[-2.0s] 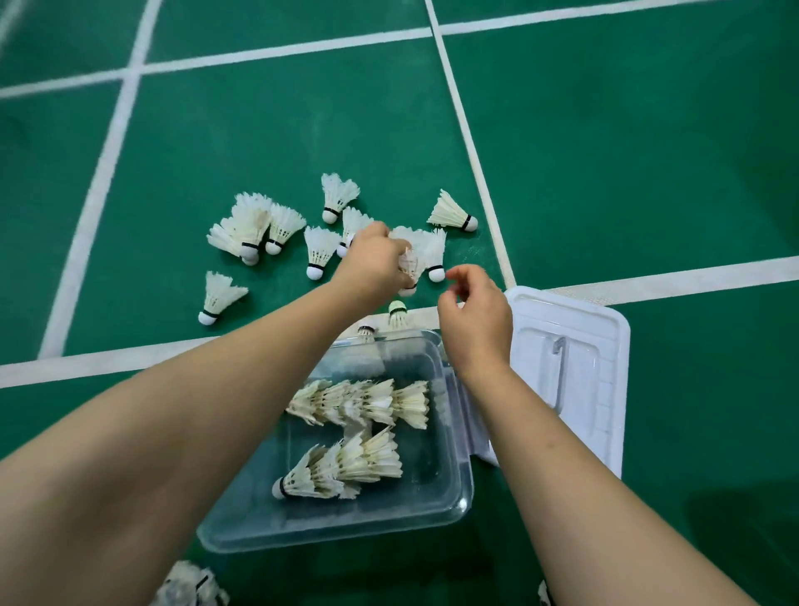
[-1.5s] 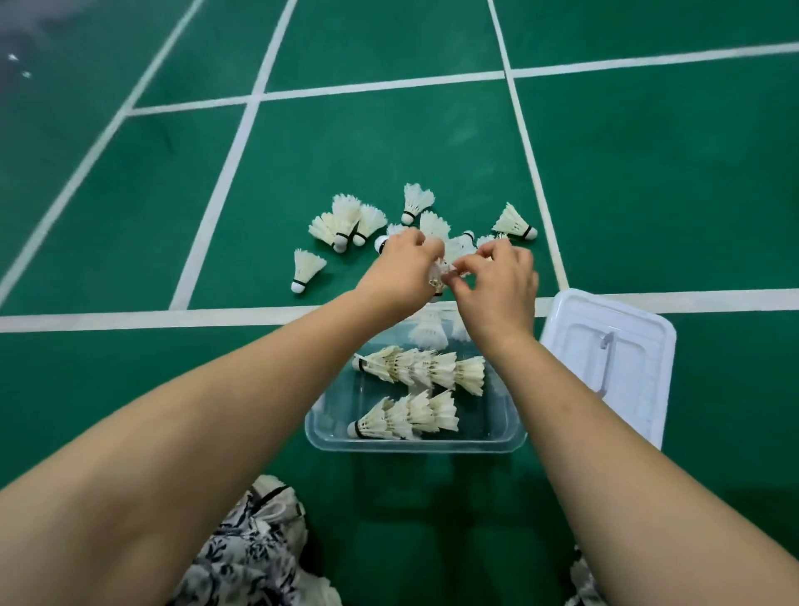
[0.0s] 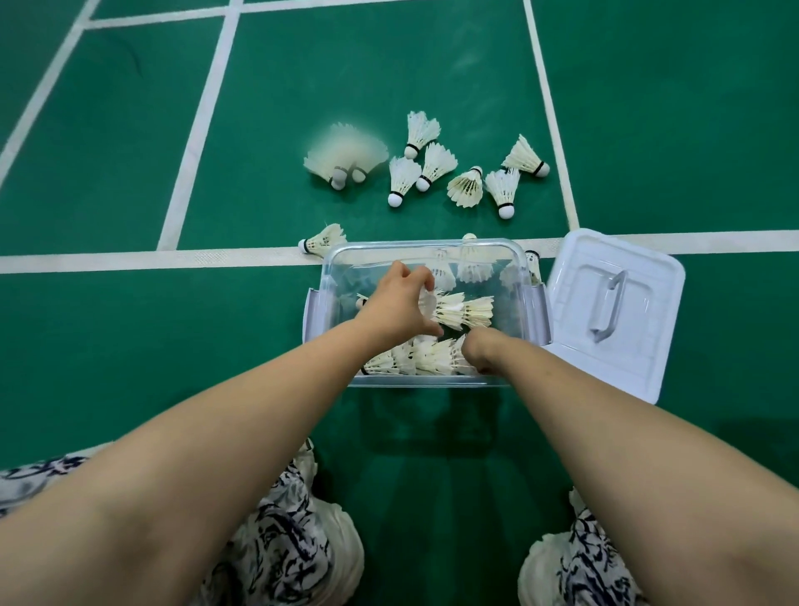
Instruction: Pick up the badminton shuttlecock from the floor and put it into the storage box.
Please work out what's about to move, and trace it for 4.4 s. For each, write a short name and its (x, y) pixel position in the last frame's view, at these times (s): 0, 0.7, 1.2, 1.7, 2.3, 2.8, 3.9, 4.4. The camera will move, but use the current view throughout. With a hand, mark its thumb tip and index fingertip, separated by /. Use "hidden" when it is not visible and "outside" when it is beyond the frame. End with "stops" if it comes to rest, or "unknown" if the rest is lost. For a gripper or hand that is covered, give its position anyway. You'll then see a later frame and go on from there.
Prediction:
white feather shuttlecock: (427, 304) (434, 263) (443, 285) (477, 313) (478, 332) stops
left hand: (441, 328)/(431, 288) (442, 272)/(433, 242) (441, 285)/(436, 296) (462, 295)/(465, 307) (468, 316)/(464, 318) (431, 240)/(435, 248) (371, 210)/(379, 206) (370, 214)/(379, 208)
right hand: (481, 353)/(484, 365) (426, 295)/(453, 251) (479, 283)/(486, 254) (523, 259)/(515, 245) (509, 256)/(502, 244) (462, 219)/(476, 196) (445, 258)/(427, 248) (436, 266)/(444, 242)

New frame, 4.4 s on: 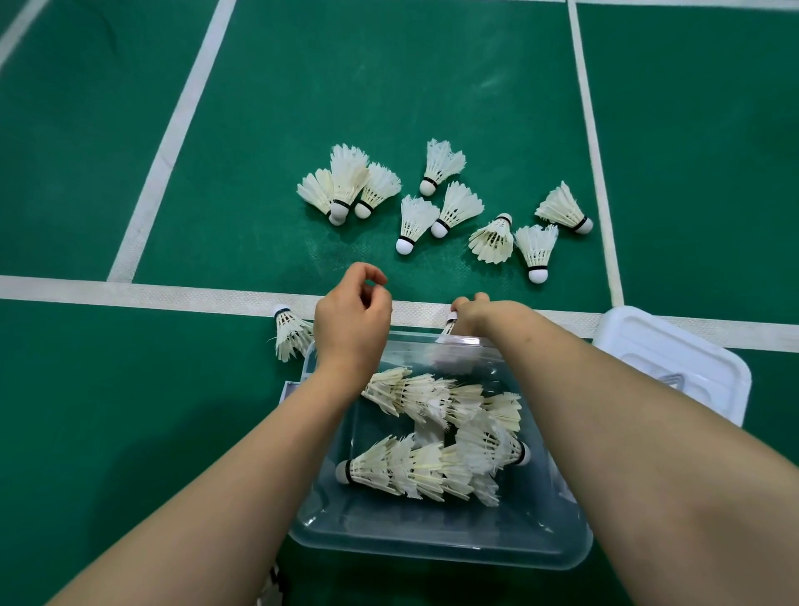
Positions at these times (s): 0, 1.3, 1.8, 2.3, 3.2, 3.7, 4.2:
white feather shuttlecock: (452, 344) (477, 316) (437, 398) (469, 453) (471, 443) stops
white feather shuttlecock: hidden (501, 324) (559, 318) (549, 312) (431, 367) (428, 445) (436, 433)
left hand: (374, 289)/(387, 283) (465, 303)/(470, 300) (429, 383)/(424, 386) (482, 439)/(458, 445) (425, 357)/(421, 359) (437, 447)/(435, 432) (456, 350)/(450, 365)
right hand: (449, 339)/(459, 303) (430, 350)/(498, 258) (531, 333)/(567, 277) (515, 318)/(559, 274) (483, 310)/(485, 283) (525, 291)/(519, 282) (536, 268)/(541, 256)

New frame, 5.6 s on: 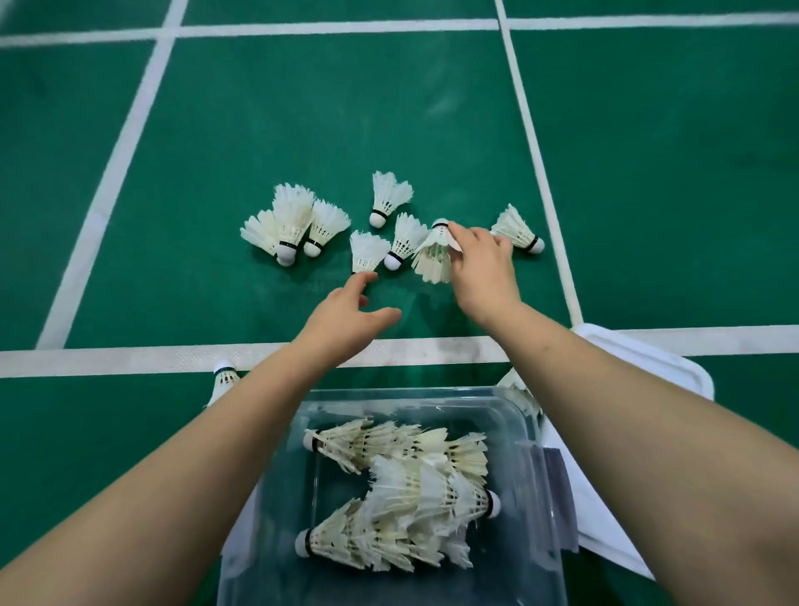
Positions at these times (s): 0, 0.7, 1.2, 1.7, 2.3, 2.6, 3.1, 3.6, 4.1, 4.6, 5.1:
white feather shuttlecock: (434, 254) (382, 384) (301, 504) (340, 500) (322, 505) (349, 512) (394, 505) (411, 501) stops
white feather shuttlecock: hidden (436, 413) (490, 388) (472, 393) (464, 392) (463, 395) (463, 400) (409, 422) (351, 440) (307, 457) (358, 515)
left hand: (399, 305)/(380, 271) (366, 406)/(392, 404) (258, 507)/(274, 526) (322, 473)/(345, 465) (295, 457)/(330, 458) (312, 470)/(350, 477) (355, 486)/(381, 476) (348, 432)/(351, 421) (381, 438)/(341, 362) (306, 431)/(315, 406) (351, 504)/(358, 485)
right hand: (456, 248)/(449, 219) (374, 425)/(425, 378) (465, 393)/(490, 341) (456, 400)/(475, 350) (449, 397)/(466, 348) (449, 404)/(465, 353) (448, 408)/(464, 353) (389, 444)/(417, 348) (323, 469)/(359, 344) (378, 365)/(413, 300) (407, 371)/(426, 323)

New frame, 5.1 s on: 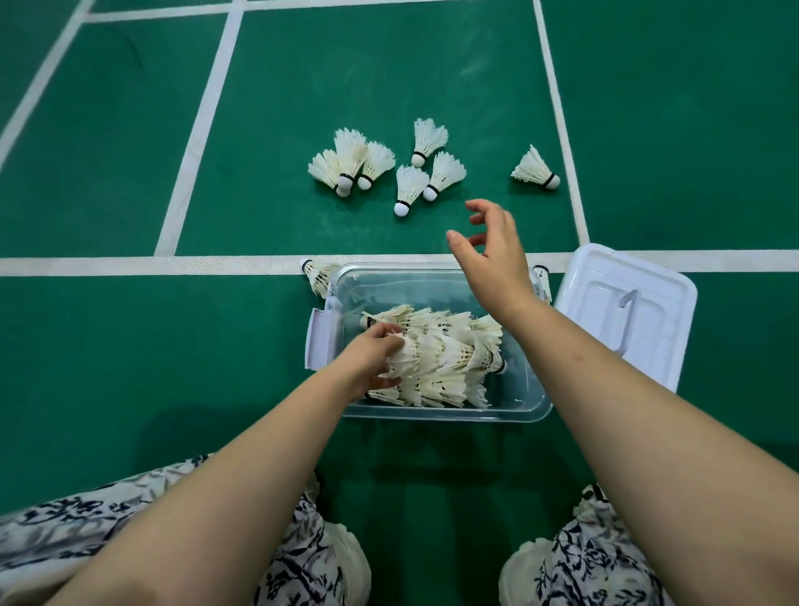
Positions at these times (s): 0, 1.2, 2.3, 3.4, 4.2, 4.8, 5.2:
white feather shuttlecock: (407, 356) (410, 340) stops
white feather shuttlecock: (318, 276) (318, 276) (297, 200) (380, 135) (383, 140) stops
white feather shuttlecock: (348, 159) (348, 159) (348, 159) hidden (403, 150) (387, 129) (380, 123)
white feather shuttlecock: (375, 164) (375, 164) (375, 164) (412, 168) (422, 174) (409, 151) (405, 162)
left hand: (403, 346)/(407, 336) (400, 246)/(392, 224) (336, 218)/(310, 195) (404, 178)/(409, 141) (416, 189)/(415, 166) (409, 172)/(392, 144) (408, 188)/(383, 145)
right hand: (451, 229)/(464, 202) (472, 229)/(470, 219) (411, 190)/(406, 186) (428, 183)/(420, 183) (447, 188)/(437, 187) (433, 191)/(424, 183) (430, 172)/(424, 155)

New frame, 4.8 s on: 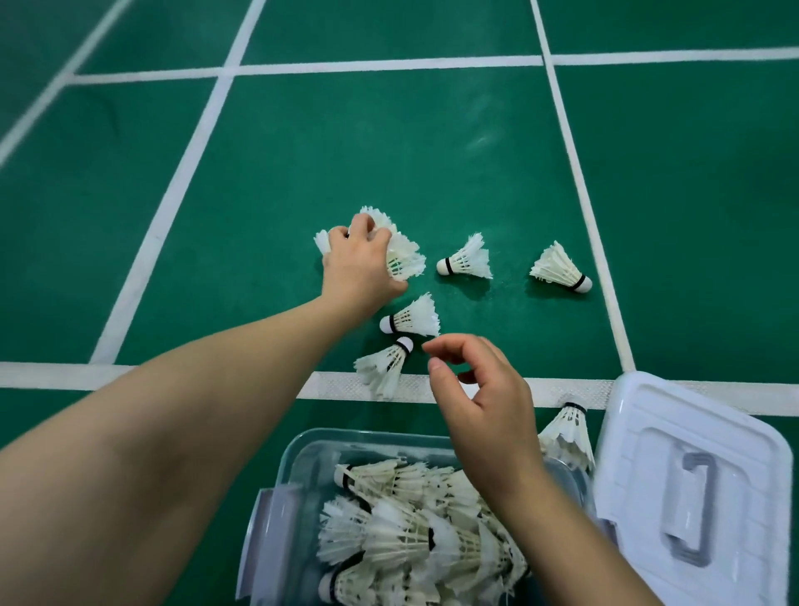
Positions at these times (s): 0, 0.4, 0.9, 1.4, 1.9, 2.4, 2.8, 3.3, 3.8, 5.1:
white feather shuttlecock: (377, 229) (349, 267) (327, 549) (278, 484) (289, 466) (330, 496) (405, 538) (362, 524) (354, 558) (365, 570)
white feather shuttlecock: (403, 257) (388, 321) (380, 588) (431, 510) (367, 494) hidden hidden hidden hidden (431, 508)
left hand: (403, 280)/(382, 245) (394, 350)/(360, 285) outside/(355, 514) (335, 511)/(277, 459) (328, 490)/(281, 437) (359, 527)/(314, 453) (377, 569)/(351, 465) (312, 523)/(286, 455) (343, 541)/(322, 466) (371, 512)/(347, 467)
right hand: (431, 362)/(417, 354) (423, 384)/(414, 351) (401, 564)/(386, 534) (456, 493)/(437, 505) (396, 470)/(396, 473) (415, 483)/(414, 421) (415, 525)/(424, 505) (377, 512)/(386, 492) (394, 523)/(398, 504) (467, 499)/(456, 501)

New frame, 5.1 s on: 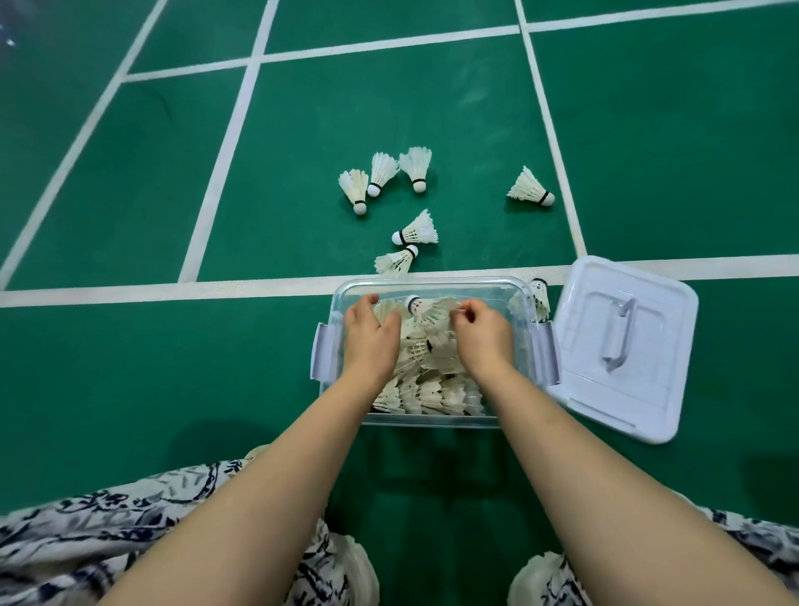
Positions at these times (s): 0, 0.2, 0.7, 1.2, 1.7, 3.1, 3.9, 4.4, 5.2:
white feather shuttlecock: (392, 317) (389, 315) (384, 314) (411, 303) (411, 303) (411, 303) hidden hidden hidden
white feather shuttlecock: (432, 315) (421, 318) (421, 321) hidden hidden (415, 307) hidden hidden hidden
white feather shuttlecock: (417, 230) (417, 230) (417, 230) (417, 230) (417, 230) (420, 210) (460, 244) (442, 303) hidden
white feather shuttlecock: (397, 261) (397, 261) (397, 261) (397, 261) (397, 261) (397, 261) (436, 278) (384, 281) (433, 313)
left hand: (394, 305)/(377, 293) (380, 325)/(370, 306) (401, 347)/(399, 307) (408, 302)/(395, 270) (423, 240)/(415, 212) (422, 223)/(411, 221) (445, 260)/(412, 201) (345, 259)/(338, 218) (406, 297)/(411, 276)
right hand: (455, 309)/(449, 317) (438, 307)/(431, 316) (436, 320)/(443, 331) (460, 299)/(450, 310) (451, 240)/(443, 249) (458, 211)/(452, 211) (470, 264)/(466, 265) (455, 319)/(450, 316) (448, 325)/(445, 301)

